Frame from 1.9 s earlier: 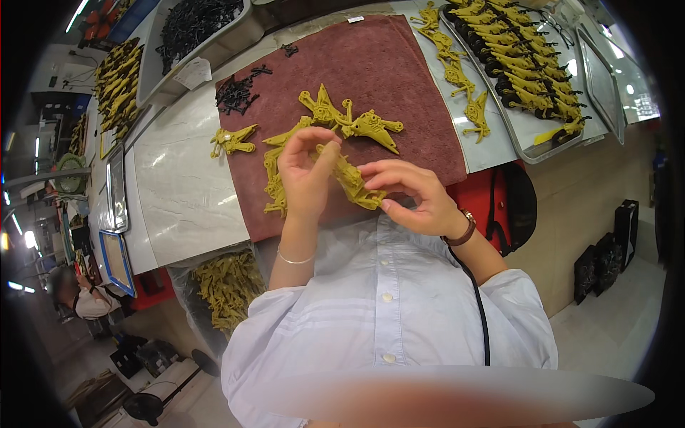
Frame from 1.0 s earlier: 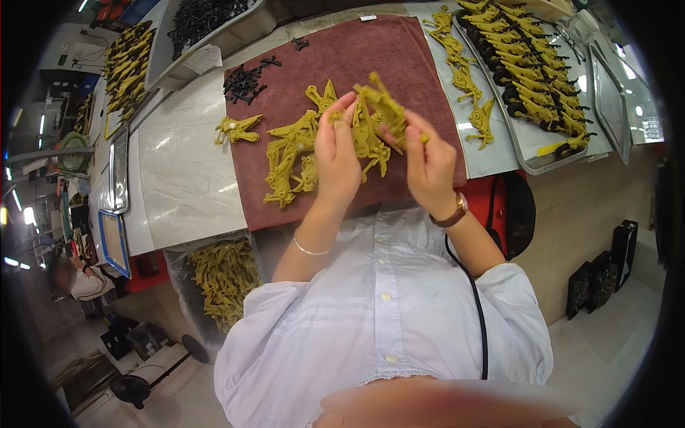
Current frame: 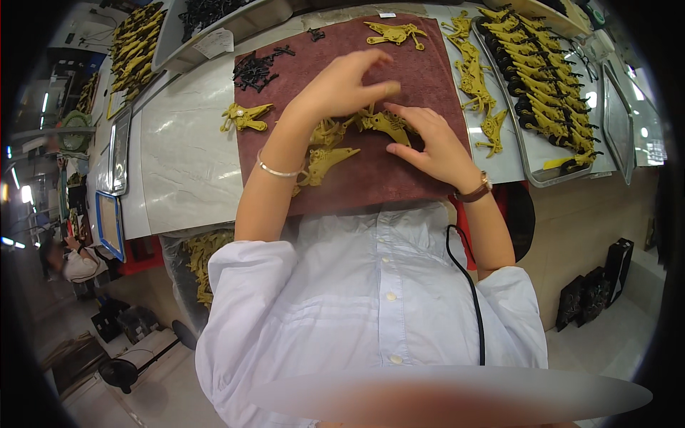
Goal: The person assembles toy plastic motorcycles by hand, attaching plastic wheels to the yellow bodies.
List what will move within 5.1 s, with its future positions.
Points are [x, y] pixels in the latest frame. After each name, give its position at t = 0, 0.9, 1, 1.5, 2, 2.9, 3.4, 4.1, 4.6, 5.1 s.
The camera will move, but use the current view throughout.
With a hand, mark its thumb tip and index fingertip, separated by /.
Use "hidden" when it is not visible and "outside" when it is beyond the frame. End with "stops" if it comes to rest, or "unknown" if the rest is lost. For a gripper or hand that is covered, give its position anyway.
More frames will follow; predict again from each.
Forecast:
yellow plastic motorcycle body half: [385, 124] [374, 200] [377, 157] [378, 147] [386, 141] [388, 136] [407, 128] [407, 70] [401, 68] [401, 68]
yellow plastic motorcycle body half: [385, 126] [376, 203] [380, 160] [384, 150] [393, 144] [395, 140] [498, 85] hidden hidden hidden
yellow plastic motorcycle body half: [341, 99] [341, 99] [341, 99] [341, 99] [341, 99] [341, 99] [341, 99] [343, 99] [345, 99] [386, 136]
yellow plastic motorcycle body half: [340, 101] [340, 101] [340, 101] [340, 101] [340, 101] [340, 101] [340, 101] [345, 101] [348, 101] [390, 138]
left hand: [388, 81]/[380, 52] [394, 165]/[402, 156] [373, 142]/[396, 139] [371, 139]/[372, 117] [374, 134]/[377, 115] [375, 126]/[386, 117] [391, 109]/[393, 100] [395, 84]/[376, 61] [351, 118]/[358, 96] [383, 143]/[382, 96]
right hand: [397, 148]/[390, 112] [407, 173]/[397, 169] [410, 164]/[403, 157] [389, 187]/[391, 179] [403, 172]/[406, 165] [403, 164]/[408, 140] [504, 107]/[505, 84] [438, 98]/[439, 77] [423, 91]/[422, 71] [403, 155]/[398, 114]

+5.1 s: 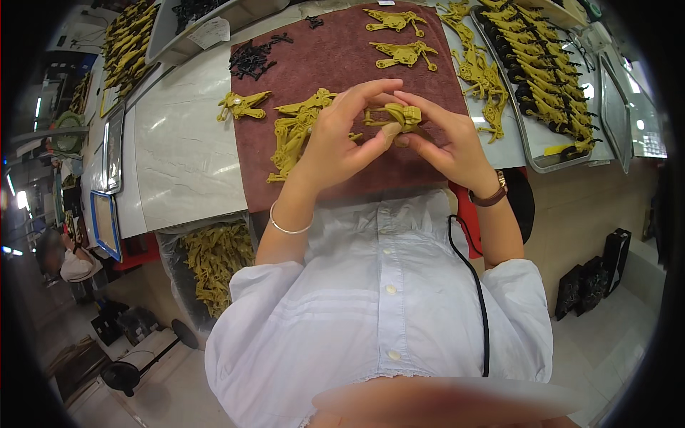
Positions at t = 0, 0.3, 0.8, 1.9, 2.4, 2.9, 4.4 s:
yellow plastic motorcycle body half: [396, 116] [431, 128] [386, 152] [394, 137] [422, 96] [412, 102] [417, 94]
yellow plastic motorcycle body half: [400, 118] [435, 130] [391, 153] [475, 70] hidden hidden hidden
left hand: [389, 127]/[388, 79] [384, 126]/[392, 110] [373, 131]/[384, 122] [379, 126]/[384, 118] [407, 104]/[402, 99] [348, 150]/[348, 131] [351, 150]/[350, 140]
right hand: [408, 139]/[402, 98] [407, 143]/[430, 115] [409, 195]/[389, 173] [476, 110]/[479, 84] [457, 86]/[454, 59] [425, 112]/[422, 92] [400, 54]/[396, 30]

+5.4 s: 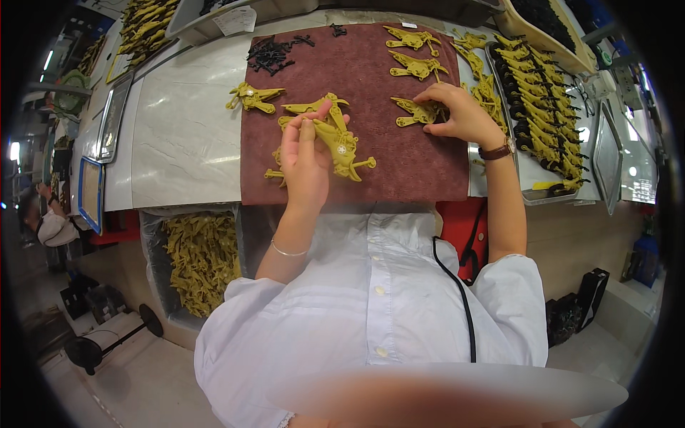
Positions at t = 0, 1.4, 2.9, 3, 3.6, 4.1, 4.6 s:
yellow plastic motorcycle body half: [340, 147] [379, 148] [433, 153] stops
yellow plastic motorcycle body half: [342, 150] [383, 151] [480, 57] [473, 55] hidden hidden hidden
yellow plastic motorcycle body half: [299, 126] [299, 126] [299, 126] [299, 126] [309, 125] [346, 139] [343, 153]
yellow plastic motorcycle body half: [318, 107] [318, 107] [318, 107] [318, 107] [319, 109] [372, 121] [375, 123]
yellow plastic motorcycle body half: hidden [317, 110] [317, 110] [317, 110] [319, 111] [372, 123] [375, 125]
left hand: [306, 122]/[317, 116] [378, 134]/[371, 115] [416, 158]/[415, 148] [420, 167]/[420, 156] [335, 133]/[328, 100] [362, 177]/[371, 145] [331, 141]/[336, 126]
right hand: [428, 125]/[419, 100] [387, 187]/[390, 178] [485, 69]/[488, 55] [479, 76]/[483, 59] [437, 156]/[434, 146] [373, 159]/[368, 141] [359, 189]/[356, 176]

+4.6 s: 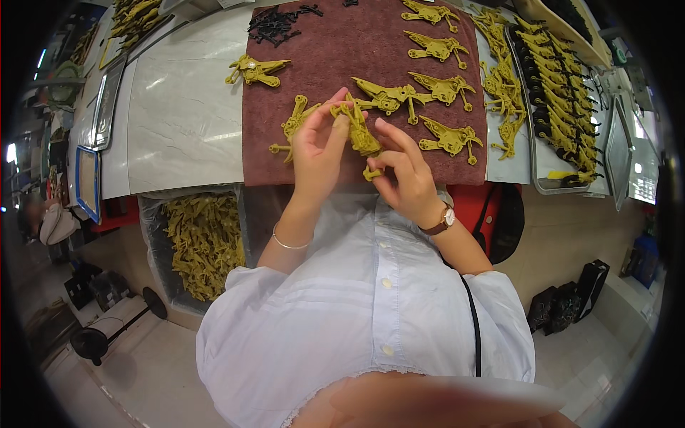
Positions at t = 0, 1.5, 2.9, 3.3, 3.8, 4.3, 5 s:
yellow plastic motorcycle body half: [359, 131] [357, 132] [358, 87] [370, 25] [365, 36] [357, 37] [357, 37]
yellow plastic motorcycle body half: [364, 134] [362, 135] [504, 49] [495, 35] hidden hidden hidden
yellow plastic motorcycle body half: [389, 96] [389, 96] [389, 96] [389, 96] [389, 96] [385, 108] [367, 148]
yellow plastic motorcycle body half: [389, 98] [389, 98] [389, 98] [389, 98] [389, 98] [385, 110] [372, 152]
left hand: [343, 117]/[348, 100] [343, 125]/[346, 107] [332, 87]/[335, 79] [358, 36]/[351, 27] [359, 51]/[351, 35] [376, 121]/[380, 93] [353, 134]/[352, 105]
right hand: [372, 170]/[371, 156] [370, 164]/[370, 136] [517, 65]/[514, 46] [508, 78]/[499, 50] [423, 344]/[411, 327] [480, 165]/[465, 155] [390, 176]/[393, 160]

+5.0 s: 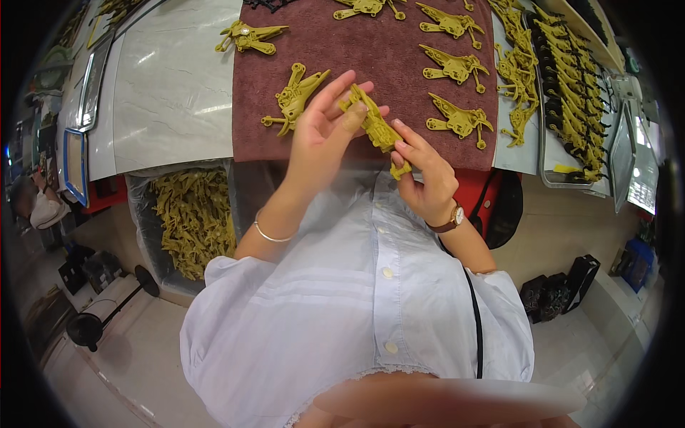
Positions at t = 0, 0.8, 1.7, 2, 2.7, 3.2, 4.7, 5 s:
yellow plastic motorcycle body half: [372, 123] [365, 121] [369, 56] stops
yellow plastic motorcycle body half: [379, 127] [477, 74] [509, 53] hidden hidden hidden hidden hidden
yellow plastic motorcycle body half: [293, 100] [293, 100] [288, 91] [287, 89] [384, 115] [373, 161] [355, 115] [353, 114]
yellow plastic motorcycle body half: [293, 102] [293, 102] [290, 94] [289, 91] [388, 118] [375, 164] [362, 117] [359, 117]
left hand: [357, 106]/[356, 75] [353, 107]/[364, 94] [329, 83]/[314, 59] [299, 96]/[277, 69] [360, 130]/[359, 79] [364, 141]/[389, 133] [342, 107]/[340, 88] [338, 107]/[339, 87]
right hand: [395, 155]/[399, 138] [479, 106]/[485, 79] [493, 59]/[500, 35] [445, 105]/[451, 75] [397, 152]/[393, 127] [419, 149]/[406, 129] [379, 142]/[377, 124] [373, 144]/[374, 122]

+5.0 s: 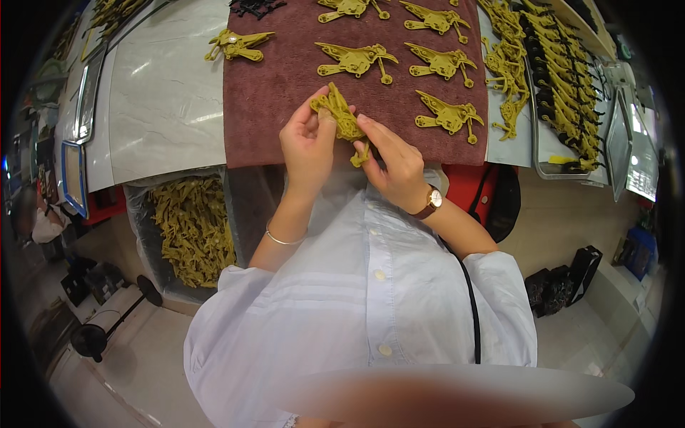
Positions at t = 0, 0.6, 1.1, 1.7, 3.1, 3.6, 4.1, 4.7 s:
yellow plastic motorcycle body half: [340, 116] [343, 128] [340, 104] [364, 109] [343, 110] stops
yellow plastic motorcycle body half: [346, 118] [360, 107] [532, 116] [515, 113] stops
yellow motorcycle body with white gear: [238, 45] [238, 45] [238, 45] [238, 45] [225, 46] [371, 123] [333, 137] [339, 136]
left hand: [326, 109]/[327, 89] [324, 113]/[329, 94] [310, 116]/[311, 112] [340, 123]/[338, 117] [254, 55]/[257, 37] [366, 173]/[382, 163] [317, 119]/[326, 89] [324, 125]/[331, 98]
right hand: [363, 145]/[362, 122] [381, 133]/[378, 113] [530, 139]/[539, 125] [514, 144]/[526, 121] [365, 128]/[368, 99] [405, 103]/[373, 91] [360, 184]/[350, 173] [356, 170]/[363, 162]

